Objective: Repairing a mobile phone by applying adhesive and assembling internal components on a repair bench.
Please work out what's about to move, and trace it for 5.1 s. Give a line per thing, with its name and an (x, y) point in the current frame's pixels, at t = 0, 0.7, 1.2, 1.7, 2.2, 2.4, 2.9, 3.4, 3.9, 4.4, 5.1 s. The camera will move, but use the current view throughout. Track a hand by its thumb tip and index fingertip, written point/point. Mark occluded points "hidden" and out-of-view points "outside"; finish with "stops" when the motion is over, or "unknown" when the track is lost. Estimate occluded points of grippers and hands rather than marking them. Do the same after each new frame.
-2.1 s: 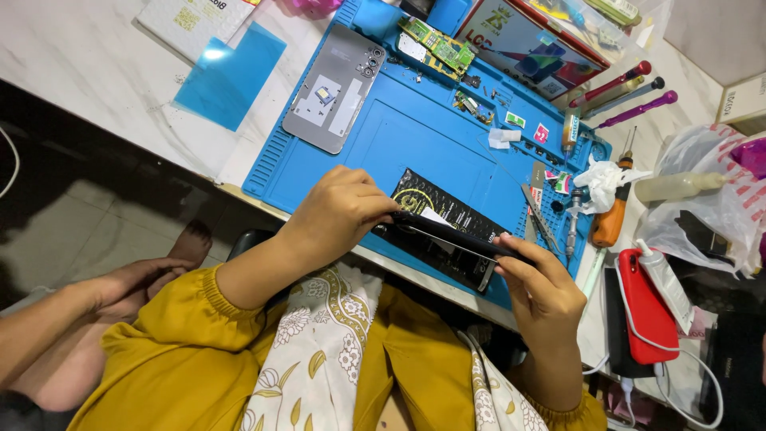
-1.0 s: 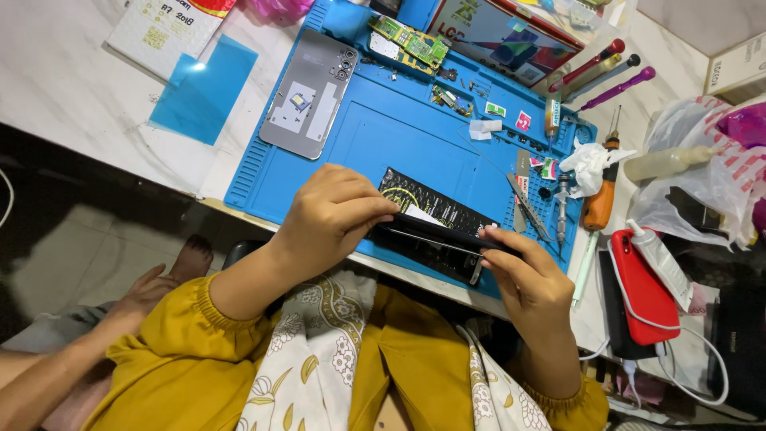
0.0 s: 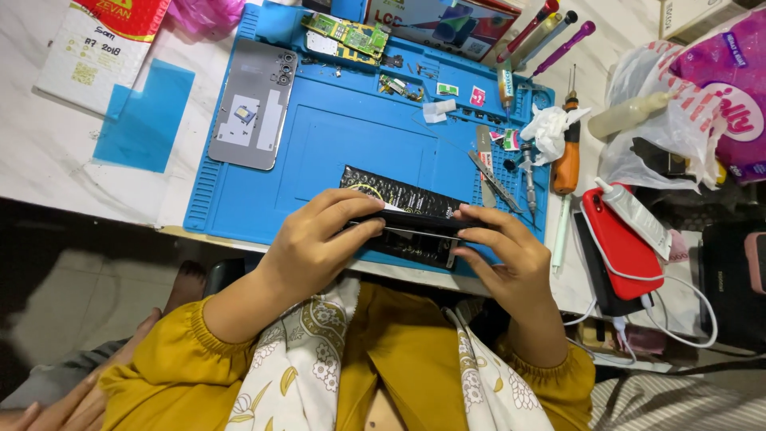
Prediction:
black smartphone with loose screen: (413, 221) (415, 219) (413, 213) (453, 196) (439, 174) (424, 171) (390, 146) (385, 151) (377, 146) (379, 152) (371, 154)
left hand: (378, 228)/(379, 226) (375, 216)/(377, 219) (379, 197)/(380, 191) (424, 259)/(435, 166) (434, 232)/(418, 147) (429, 228)/(402, 147) (415, 210)/(377, 141) (410, 211)/(376, 143) (412, 208)/(367, 140) (414, 215)/(366, 141) (404, 203)/(358, 140)
right hand: (453, 245)/(457, 234) (467, 237)/(468, 222) (479, 216)/(476, 211) (505, 155)/(502, 160) (453, 127)/(462, 135) (451, 118)/(441, 129) (407, 201)/(419, 187) (410, 199)/(415, 195) (421, 209)/(421, 199) (419, 216)/(419, 207) (416, 215)/(418, 200)

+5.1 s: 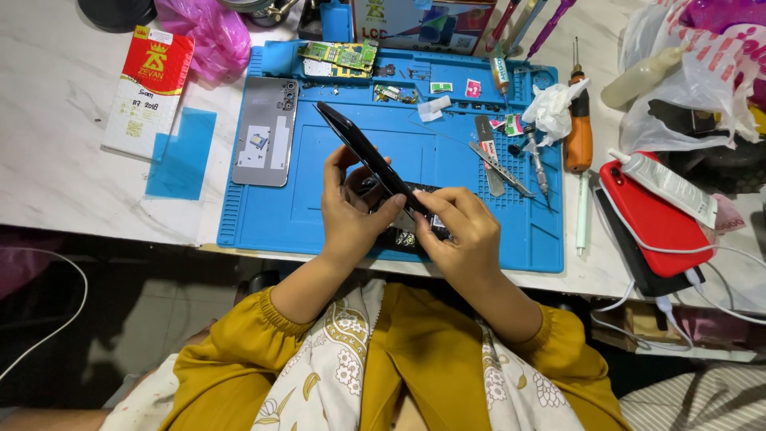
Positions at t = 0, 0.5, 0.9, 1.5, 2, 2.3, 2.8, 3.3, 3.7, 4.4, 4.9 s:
black smartphone with loose screen: (369, 158) (358, 163) (353, 164) (346, 168) (344, 169) (341, 176) (332, 187) (337, 181) (351, 183) (364, 185) (377, 203)
left hand: (408, 200)/(358, 147) (401, 201)/(347, 149) (397, 201)/(343, 149) (384, 200)/(341, 149) (385, 206)/(339, 149) (386, 216)/(338, 150) (382, 230)/(329, 155) (381, 225)/(340, 152) (407, 218)/(341, 155) (425, 218)/(360, 164) (431, 232)/(366, 175)
right hand: (418, 209)/(416, 194) (414, 210)/(409, 197) (417, 211)/(411, 199) (410, 217)/(413, 212) (411, 216)/(415, 207) (409, 221)/(412, 215) (407, 228)/(408, 233) (415, 227)/(415, 221) (424, 229)/(425, 221) (399, 210)/(403, 212) (409, 228)/(415, 227)

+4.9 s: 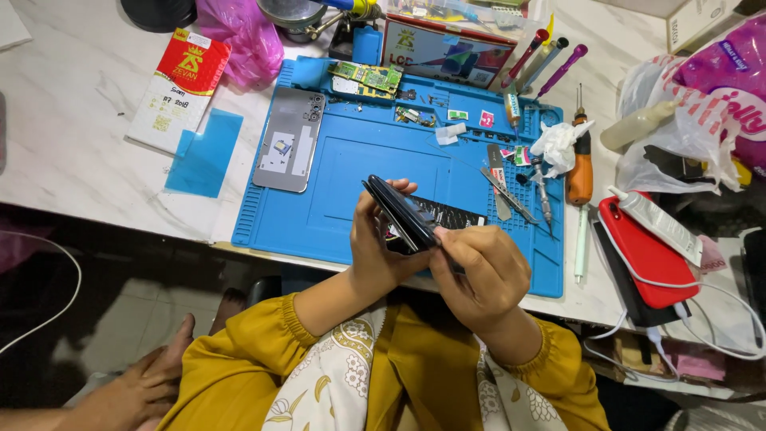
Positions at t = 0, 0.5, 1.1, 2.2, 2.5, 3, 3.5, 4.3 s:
black smartphone with loose screen: (400, 213) (428, 239) (431, 233) (427, 230) (421, 225) (423, 223) (438, 221) (450, 199)
left hand: (445, 246)/(389, 187) (436, 244)/(386, 193) (437, 240)/(391, 187) (409, 217)/(417, 213) (408, 223)/(427, 217) (423, 242)/(441, 236) (416, 204)/(436, 182) (426, 257)/(435, 176)
right hand: (432, 238)/(437, 238) (440, 253)/(452, 250) (456, 264)/(468, 251) (467, 267)/(469, 257) (457, 265)/(463, 257) (460, 266)/(470, 247) (487, 254)/(486, 243) (507, 185)/(489, 183)

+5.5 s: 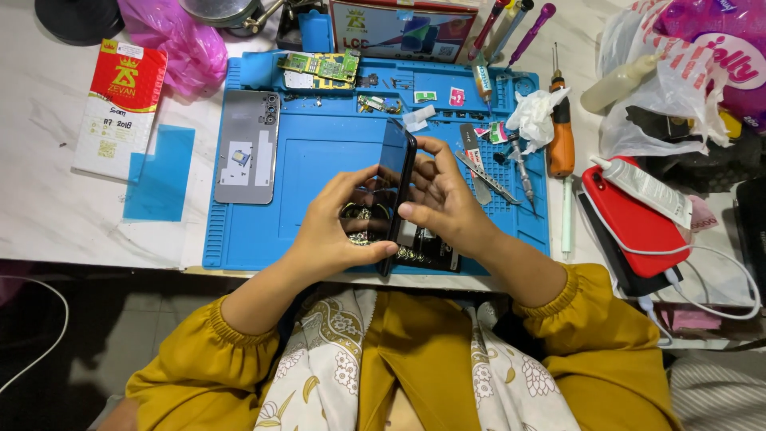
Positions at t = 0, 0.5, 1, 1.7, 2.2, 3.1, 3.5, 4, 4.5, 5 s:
black smartphone with loose screen: (393, 198) (386, 204) (383, 203) (391, 205) (384, 205) (382, 205) (381, 202) (378, 202) (375, 203) (365, 200)
curved metal tweezers: (488, 180) (487, 169) (486, 158) (436, 243) (432, 259) (437, 264) (446, 266) (490, 243) (417, 266) (406, 268)
left hand: (395, 250)/(376, 170) (390, 255)/(377, 179) (389, 256)/(373, 179) (398, 267)/(367, 182) (402, 259)/(353, 184) (412, 252)/(353, 181) stops
right hand: (401, 210)/(409, 144) (440, 205)/(431, 168) (499, 186)/(499, 170) (398, 251)/(413, 237) (401, 237)/(412, 235) (405, 243)/(413, 239) (418, 245)/(410, 227) (462, 228)/(463, 222) (383, 224)/(396, 217) (381, 229)/(386, 220)

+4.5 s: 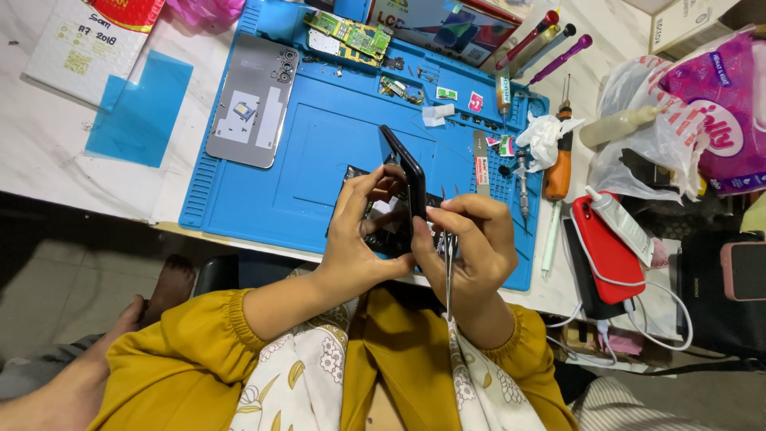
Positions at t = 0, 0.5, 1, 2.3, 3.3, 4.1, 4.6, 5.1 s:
black smartphone with loose screen: (405, 192) (396, 186) (403, 193) (405, 198) (426, 197) (433, 197) stops
curved metal tweezers: (449, 263) (439, 264) (503, 279) (489, 276) (505, 268) (512, 270) stops
left hand: (419, 253)/(383, 167) (422, 250)/(379, 165) (426, 254)/(382, 164) (428, 256)/(382, 167) (434, 255)/(396, 170) stops
right hand: (417, 214)/(431, 210) (416, 220)/(422, 211) (460, 244)/(466, 252) (447, 239)/(455, 259) (466, 240)/(479, 251) (471, 241)/(483, 250) stops

